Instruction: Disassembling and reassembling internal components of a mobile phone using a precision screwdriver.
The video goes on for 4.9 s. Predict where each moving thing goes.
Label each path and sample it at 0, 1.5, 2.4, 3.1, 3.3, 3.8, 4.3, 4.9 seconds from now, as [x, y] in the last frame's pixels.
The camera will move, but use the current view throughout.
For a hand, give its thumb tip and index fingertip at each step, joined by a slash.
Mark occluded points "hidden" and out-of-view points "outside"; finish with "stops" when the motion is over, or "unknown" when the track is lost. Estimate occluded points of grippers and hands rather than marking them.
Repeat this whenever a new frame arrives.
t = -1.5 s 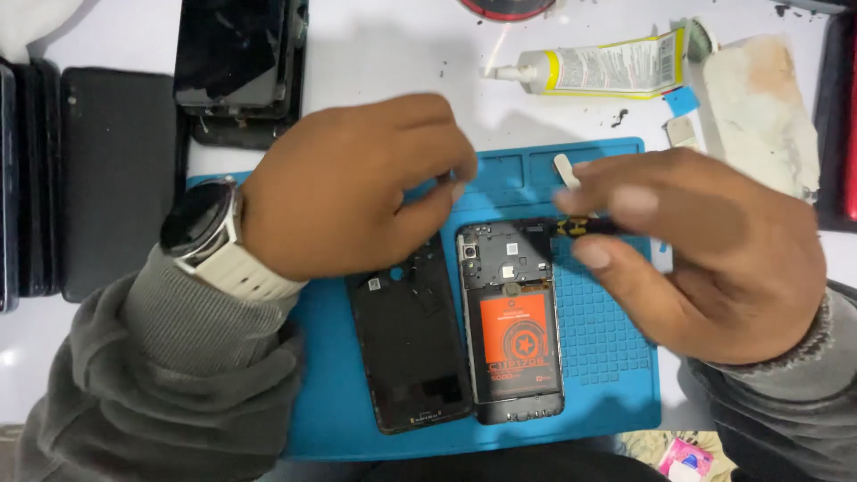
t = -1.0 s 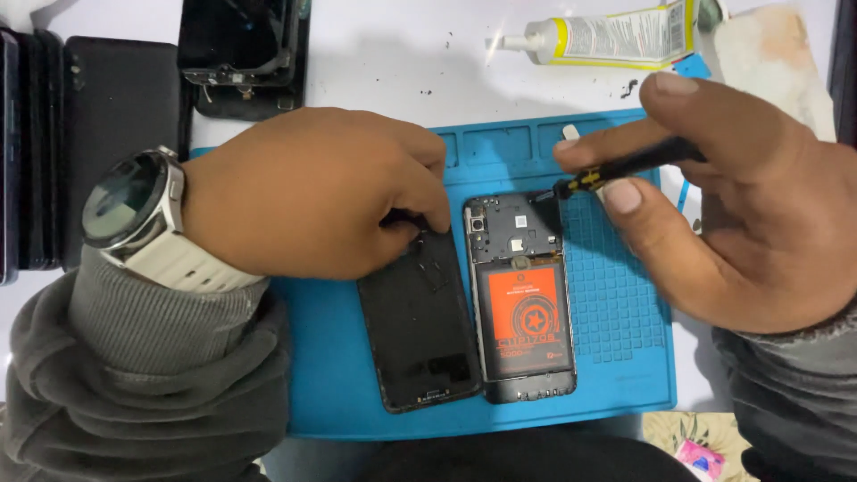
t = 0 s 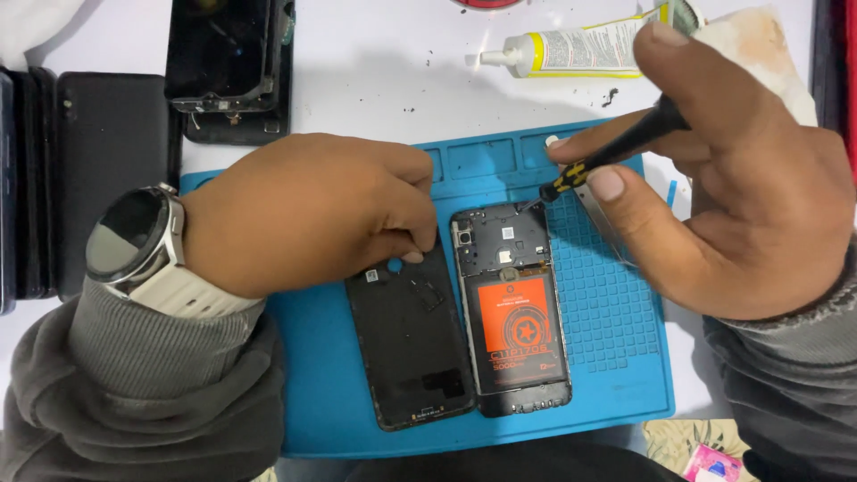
black and yellow precision screwdriver: [603, 158] [605, 150] [659, 135] [651, 145] [647, 148] [644, 149] [613, 144] [596, 163]
tiny screw: hidden hidden [483, 166] [483, 176] [477, 181] [477, 180] [491, 207] [477, 217]
left hand: [404, 238]/[408, 259] [400, 242]/[379, 249] [462, 149]/[462, 119] [470, 163]/[482, 128] [470, 164]/[486, 128] [464, 143]/[483, 113] outside/[267, 15] outside/[278, 12]
right hand: [605, 161]/[664, 41] [610, 157]/[678, 14] [701, 121]/[648, 112] [682, 137]/[627, 120] [680, 133]/[627, 125] [677, 142]/[619, 128] [624, 137]/[685, 38] [598, 162]/[658, 81]

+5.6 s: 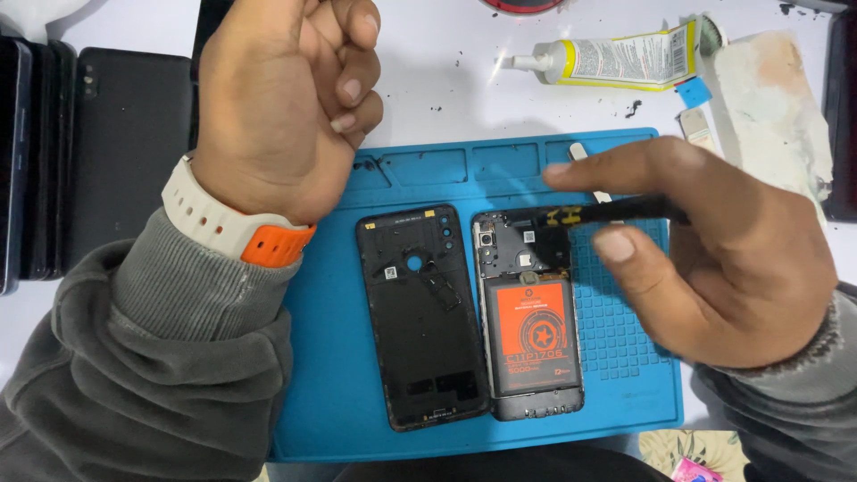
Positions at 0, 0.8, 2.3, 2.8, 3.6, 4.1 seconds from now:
black and yellow precision screwdriver: [596, 213] [588, 218] [582, 222] [583, 231] [604, 202] [550, 245]
left hand: outside/[346, 16] outside/[349, 24] outside/[383, 11] outside/[387, 4] outside/[397, 10] outside/[399, 16]
right hand: [608, 233]/[588, 169] [609, 231]/[573, 181] [600, 237]/[636, 163] [594, 240]/[596, 197] [612, 212]/[665, 138] [571, 272]/[611, 225]

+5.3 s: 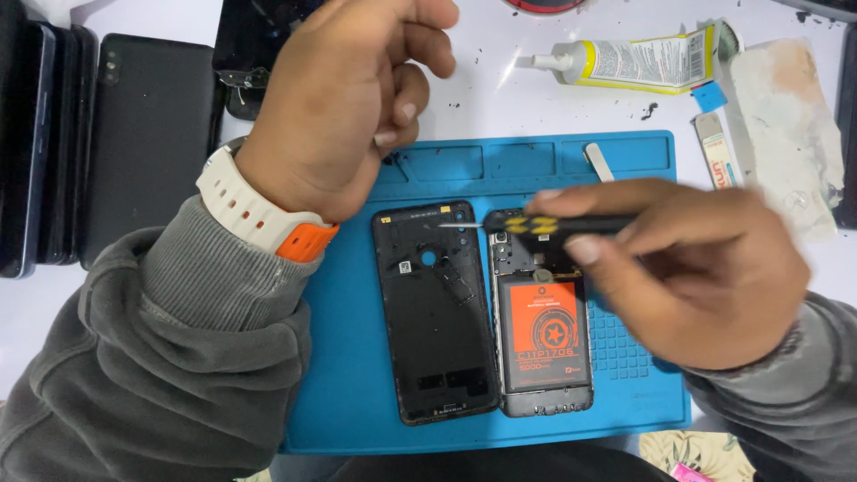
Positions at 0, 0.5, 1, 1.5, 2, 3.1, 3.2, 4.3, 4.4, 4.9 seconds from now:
black and yellow precision screwdriver: [560, 225] [694, 137] [619, 169] [617, 172] [610, 167] [697, 130] [695, 130] [684, 138] stops
tiny screw: [441, 225] [529, 192] [494, 210] [493, 210] [485, 204] [531, 165] [527, 167] stops
left hand: outside/[442, 21] [525, 142]/[531, 193] [487, 65]/[480, 110] [486, 64]/[482, 109] [484, 61]/[480, 109] [524, 157]/[530, 188] [523, 160]/[522, 189] [518, 162]/[507, 208] stops
right hand: [584, 247]/[615, 258] [748, 128]/[786, 64] [632, 154]/[692, 107] [630, 153]/[680, 115] [623, 152]/[675, 109] [748, 123]/[807, 43] [747, 126]/[809, 42] [733, 127]/[792, 47] [732, 126]/[793, 47] [719, 127]/[800, 53]

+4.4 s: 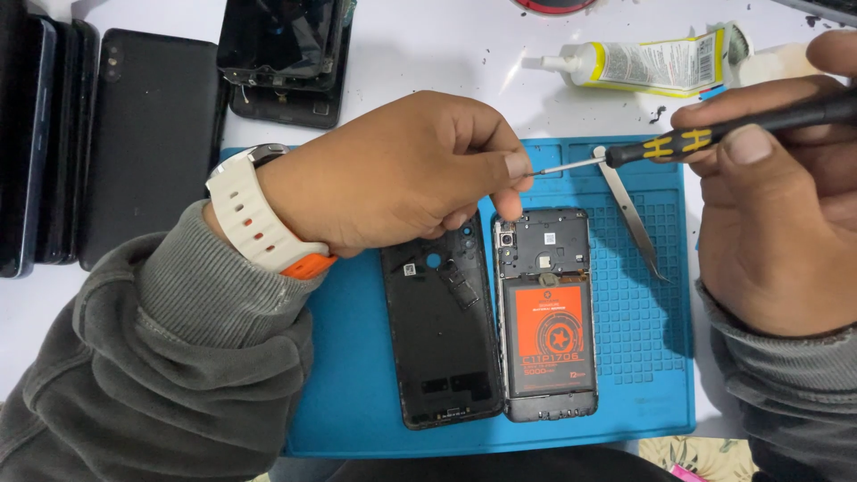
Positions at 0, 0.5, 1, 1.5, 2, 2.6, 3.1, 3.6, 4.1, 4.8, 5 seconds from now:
black and yellow precision screwdriver: [696, 139] [695, 142] [693, 150] [694, 150] [692, 156] [694, 156] [675, 180] [649, 195] [644, 192] [628, 265] [626, 270]
tiny screw: [530, 174] [532, 170] [532, 177] [533, 166] [533, 169] [526, 168] [533, 226] [518, 246] [514, 246] hidden hidden
left hand: [527, 165]/[513, 213] [530, 168]/[509, 210] [531, 167]/[508, 213] [528, 158]/[515, 199] [531, 156]/[512, 203] [528, 136]/[525, 195] [477, 53]/[481, 103] [483, 56]/[486, 106] stops
right hand: [743, 130]/[808, 51] [731, 131]/[816, 57] [728, 134]/[815, 64] [734, 131]/[818, 68] [737, 148]/[809, 74] [737, 148]/[712, 137] [690, 160]/[771, 73] [658, 177]/[717, 101] [649, 176]/[703, 110] [638, 280]/[705, 209] [629, 281]/[629, 244]

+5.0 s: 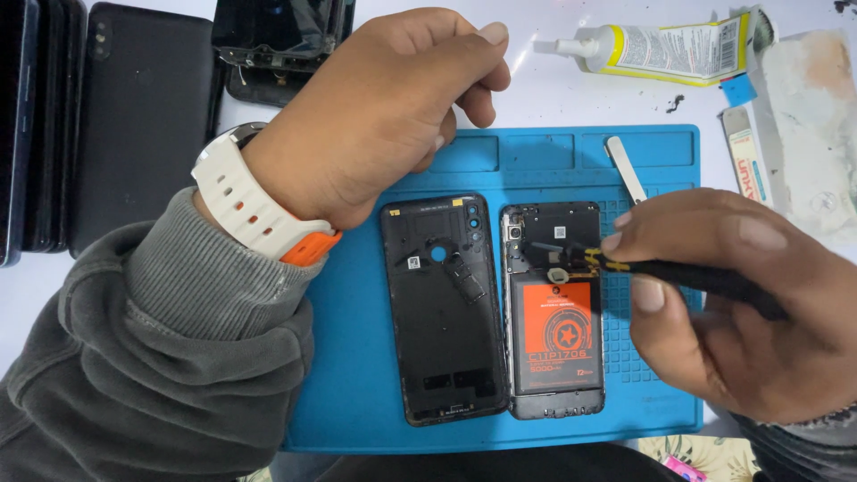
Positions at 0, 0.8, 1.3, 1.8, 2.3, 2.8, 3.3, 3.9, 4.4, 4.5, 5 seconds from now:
black and yellow precision screwdriver: [645, 268] [625, 254] [615, 259] [622, 252] [625, 244] [628, 244] [642, 257] [581, 275] [612, 266] [652, 250] [755, 197]
right hand: [648, 279]/[650, 241] [625, 267]/[601, 204] [633, 276]/[589, 229] [607, 284]/[669, 201] [610, 238]/[619, 206] [616, 255]/[618, 181] [630, 268]/[718, 185] [586, 307]/[626, 252] [606, 289]/[679, 237] [639, 255]/[643, 191] [785, 153]/[837, 67]

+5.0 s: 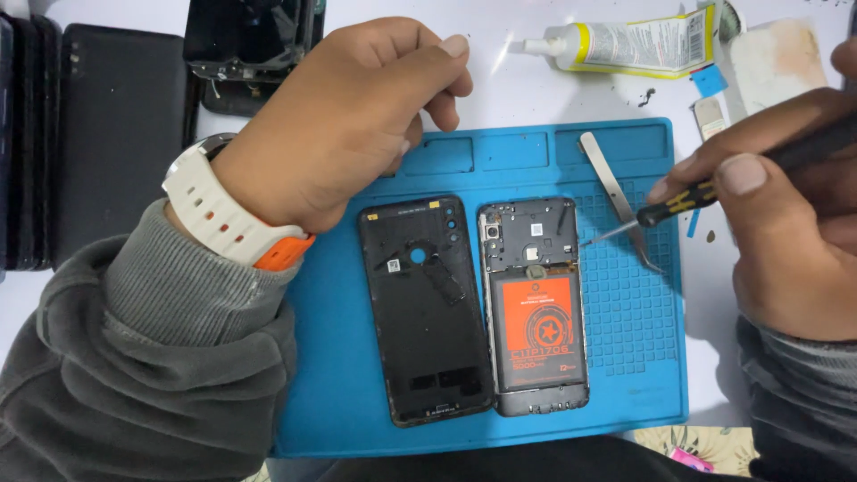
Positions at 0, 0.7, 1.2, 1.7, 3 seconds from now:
black and yellow precision screwdriver: [716, 187] [710, 196] [698, 196] [689, 215] [685, 267]
left hand: [456, 48]/[463, 98] [463, 52]/[468, 99] [466, 53]/[470, 98] [465, 52]/[470, 102] [324, 59]/[318, 45]
right hand: [741, 144]/[786, 57] [717, 151]/[777, 79] [698, 153]/[758, 85] [702, 185]/[758, 108] [708, 316]/[711, 256]

